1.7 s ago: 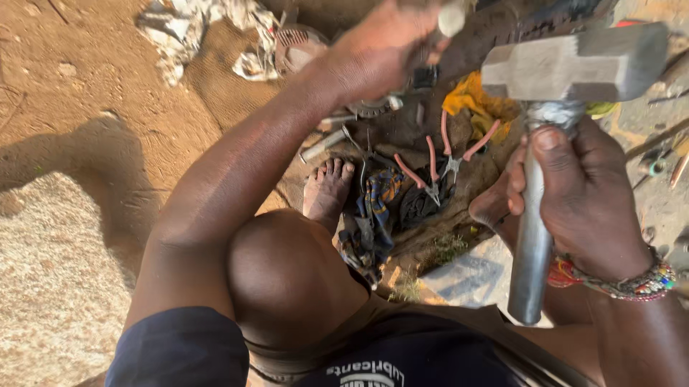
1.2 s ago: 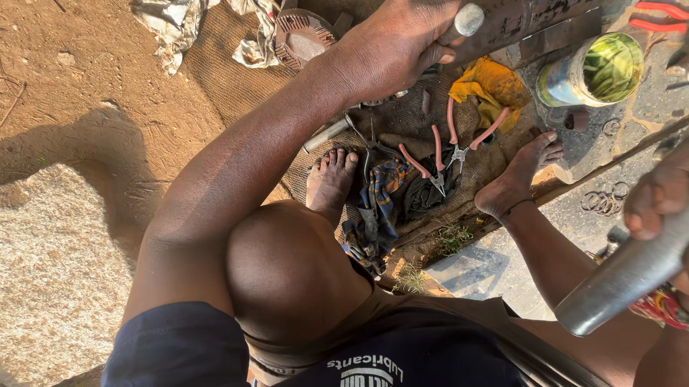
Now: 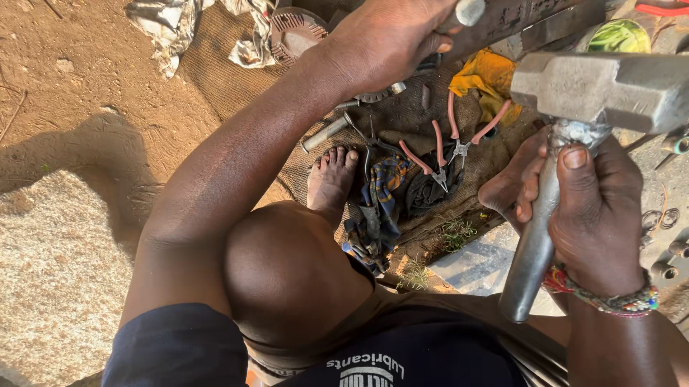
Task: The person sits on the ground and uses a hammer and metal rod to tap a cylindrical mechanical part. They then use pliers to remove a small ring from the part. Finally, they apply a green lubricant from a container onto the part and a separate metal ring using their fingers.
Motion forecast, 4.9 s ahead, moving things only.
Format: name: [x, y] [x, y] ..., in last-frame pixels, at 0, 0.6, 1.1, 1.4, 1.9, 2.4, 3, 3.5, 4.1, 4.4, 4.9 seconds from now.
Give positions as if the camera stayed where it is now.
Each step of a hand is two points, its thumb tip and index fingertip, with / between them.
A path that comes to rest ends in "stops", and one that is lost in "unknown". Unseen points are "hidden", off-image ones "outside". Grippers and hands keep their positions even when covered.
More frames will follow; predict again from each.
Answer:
steel hammer: [576, 138] [508, 176] [416, 203] [412, 206] [442, 279] [424, 200] [497, 240] [508, 193] [487, 181] [442, 253] [414, 154]
round steel punch rod: [467, 14] [323, 94] [275, 121] [267, 116] stops
flat-tipped steel chisel: hidden [311, 110] [311, 110] [307, 111] [418, 135] [423, 110] [422, 108] [412, 105] [432, 102] [419, 119] [425, 153]
rusty drive shaft with universal joint: [517, 16] [517, 16] [517, 16] [517, 16] [517, 16] [517, 16] [517, 16] [517, 16] [517, 16] [517, 16] outside
left hand: [453, 44]/[450, 21] [405, 199]/[407, 185] [316, 121]/[322, 101] [334, 111]/[343, 99] [467, 189]/[466, 174] [459, 172]/[452, 148] [467, 152]/[454, 140] [466, 146]/[446, 137] [483, 142]/[483, 130] [452, 171]/[455, 149] [439, 164]/[404, 157]
right hand: [570, 150]/[546, 160] [483, 192]/[501, 167] [405, 221]/[419, 216] [402, 220]/[418, 208] [392, 213]/[403, 210] [569, 117]/[518, 130] [522, 128]/[516, 134] [461, 212]/[469, 211] [448, 189]/[459, 200] [394, 199]/[409, 200] [475, 16]/[461, 28]

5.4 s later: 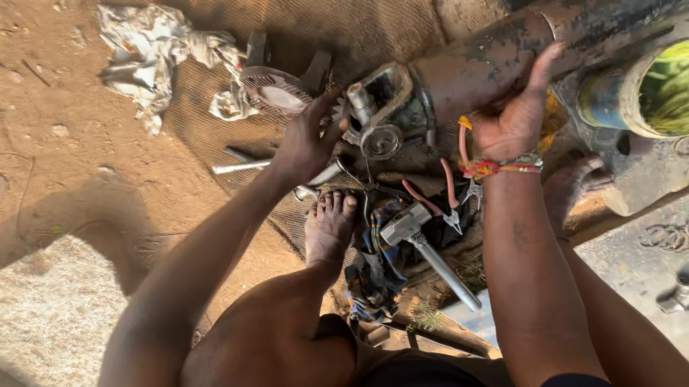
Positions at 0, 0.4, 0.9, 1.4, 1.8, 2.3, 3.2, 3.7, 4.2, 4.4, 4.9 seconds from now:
steel hammer: [422, 245] [422, 245] [422, 245] [422, 245] [422, 245] [422, 245] [422, 242] [424, 248] outside outside [618, 123]
round steel punch rod: [258, 167] [258, 167] [258, 167] [258, 167] [258, 167] [268, 157] [277, 153] [334, 102] [406, 71] [459, 49] [477, 61]
rusty drive shaft with universal joint: [495, 67] [521, 18] outside [464, 9] [458, 32] [471, 64] stops
left hand: [343, 125]/[331, 96] [343, 106]/[350, 78] [286, 32]/outside [350, 121]/[352, 93] [356, 118]/[350, 92] [294, 159]/[305, 147] [291, 140]/[306, 118] [326, 134]/[317, 123] [426, 74]/[418, 49] [435, 99]/[443, 60] [444, 104]/[453, 62]
right hand: [562, 56]/[508, 33] [546, 44]/[506, 31] outside [503, 15]/outside [513, 47]/[475, 17] [450, 163]/[452, 166] [431, 244]/[441, 229] [423, 244]/[433, 241] [559, 253]/[550, 259] [622, 197]/[607, 182] [662, 172]/[629, 167]

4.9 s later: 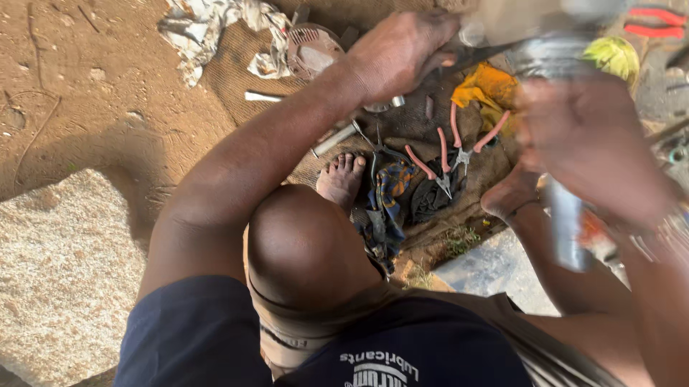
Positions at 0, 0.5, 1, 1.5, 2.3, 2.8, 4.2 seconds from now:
steel hammer: [560, 70] [538, 112] [510, 168] [413, 214] stops
round steel punch rod: [472, 34] [468, 44] [411, 18] hidden hidden hidden hidden
rusty drive shaft with universal joint: [462, 56] [462, 56] [462, 56] [462, 56] [458, 38] [446, 38] [436, 34]
left hand: [449, 62]/[457, 29] [451, 77]/[455, 36] [421, 51]/[404, 39] [330, 121]/[324, 117] [385, 116]/[376, 57] [368, 86]/[357, 63] [364, 76]/[356, 86]
right hand: [594, 139]/[574, 149] [569, 148]/[562, 160] [486, 182]/[490, 183] [415, 229]/[426, 221] [500, 67]/[451, 28] [464, 29]/[440, 33] [427, 42]/[430, 33]

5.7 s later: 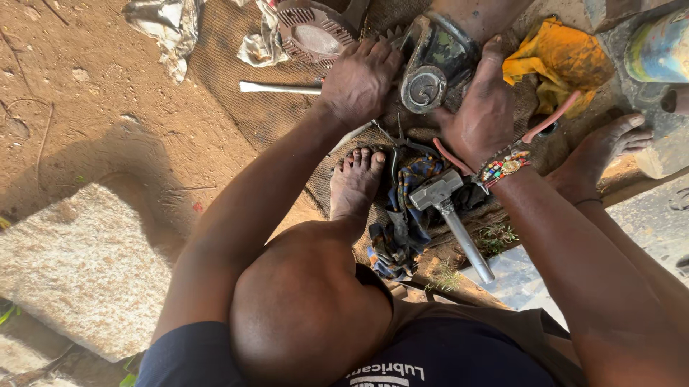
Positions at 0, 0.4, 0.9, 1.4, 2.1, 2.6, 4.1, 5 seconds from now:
rusty drive shaft with universal joint: [474, 22] outside outside outside [496, 10] [472, 17] stops
toothed steel gear: [396, 67] [398, 74] [401, 84] [388, 66] [381, 65] stops
blue and orange plaid rag: [402, 217] [402, 217] [402, 217] [402, 217] [402, 217] [389, 241] [518, 252] [425, 261]
left hand: [392, 81]/[390, 51] [380, 62]/[382, 39] outside [400, 98]/[401, 20] [356, 115]/[347, 69] [249, 131]/[239, 108] outside [414, 295]/[429, 250]
right hand: [437, 107]/[492, 45] [434, 115]/[456, 109] [401, 100]/[410, 110] [399, 100]/[418, 109] [404, 107]/[420, 99] [398, 237]/[403, 237] outside/[614, 181] outside

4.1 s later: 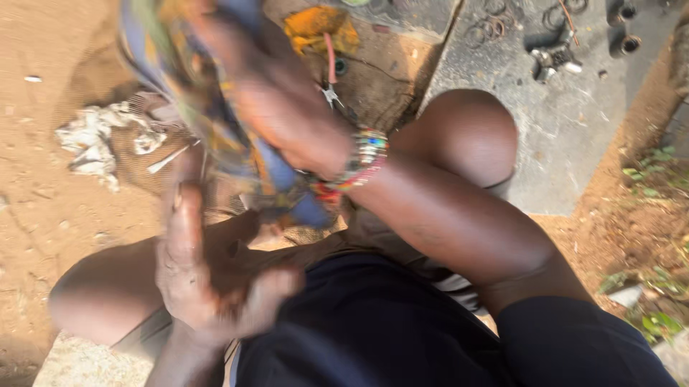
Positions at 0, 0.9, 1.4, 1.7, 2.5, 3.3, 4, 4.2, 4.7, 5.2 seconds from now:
blue and orange plaid rag: [215, 108] [277, 190] [259, 188] [227, 150] [262, 144] [238, 143] [229, 152] stops
bearing cup with green seal ring: hidden outside outside outside [251, 125] [244, 138] [248, 129] [263, 117] [277, 104] [291, 109]
serrated flange yoke: [145, 91] [145, 91] [145, 91] [145, 91] hidden hidden hidden hidden [180, 116] [254, 179]
left hand: [296, 256]/[176, 181] [274, 211]/[272, 175] [255, 204]/[234, 175] [229, 159]/[204, 139] [247, 139]/[250, 129] [225, 138]/[225, 134] [254, 130]/[237, 124] [207, 110]/[217, 116] [168, 127]/[171, 127] [269, 197]/[257, 193]
right hand: [203, 35]/[196, 34] outside outside outside [261, 142]/[243, 123] [262, 149]/[241, 135] [265, 141]/[245, 123] [278, 130]/[259, 116] [290, 116]/[276, 103] [299, 121]/[289, 108]

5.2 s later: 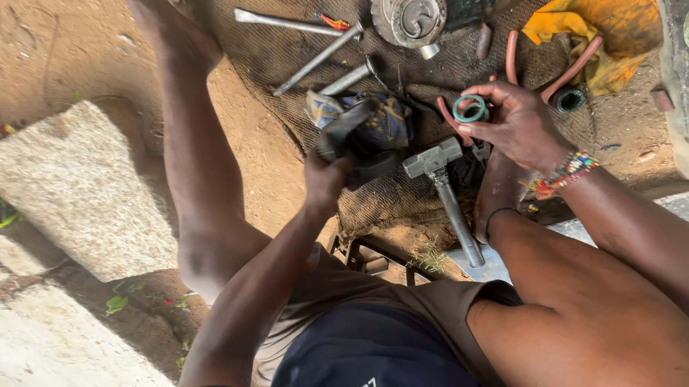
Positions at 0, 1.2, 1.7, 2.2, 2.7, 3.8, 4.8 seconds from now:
bearing cup with green seal ring: [470, 110] [491, 74] [480, 68] [453, 61] [453, 63] [468, 57] hidden
serrated flange yoke: [353, 142] [371, 123] [328, 71] [319, 21] [325, 7] [358, 31] [370, 42]
left hand: [350, 165]/[336, 143] [376, 153]/[355, 139] [322, 95]/[312, 83] [323, 39]/[306, 24] [331, 25]/[311, 7] [351, 50]/[324, 20] [367, 52]/[342, 23]
right hand: [464, 129]/[465, 100] [471, 86]/[476, 66] [465, 73]/[461, 59] [445, 70]/[435, 39] [448, 73]/[436, 38] [467, 74]/[458, 50] [458, 55]/[457, 32]

